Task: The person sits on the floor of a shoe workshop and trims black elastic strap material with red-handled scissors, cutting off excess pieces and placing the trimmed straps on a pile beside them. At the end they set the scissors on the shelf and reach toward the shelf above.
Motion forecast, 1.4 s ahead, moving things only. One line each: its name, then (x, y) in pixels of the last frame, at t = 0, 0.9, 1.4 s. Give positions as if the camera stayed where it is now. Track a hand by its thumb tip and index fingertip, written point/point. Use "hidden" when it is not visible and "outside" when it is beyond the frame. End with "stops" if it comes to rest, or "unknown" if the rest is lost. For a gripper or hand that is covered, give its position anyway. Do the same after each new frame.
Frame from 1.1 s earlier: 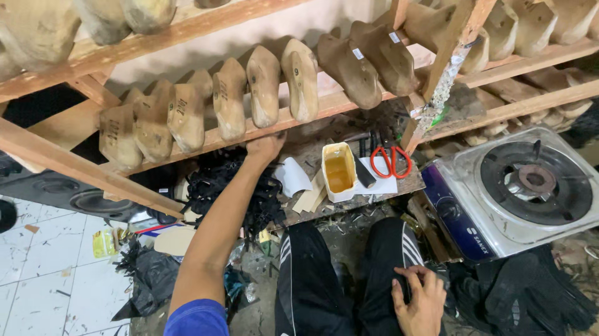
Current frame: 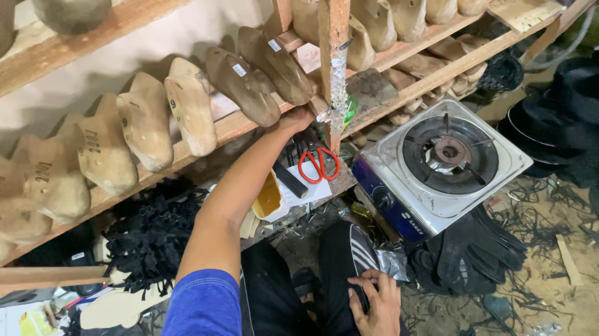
left hand: (322, 104)/(320, 99) (288, 295)/(278, 274) (288, 291)/(284, 275)
right hand: (350, 294)/(352, 280) (349, 279)/(349, 265) (322, 278)/(320, 265)

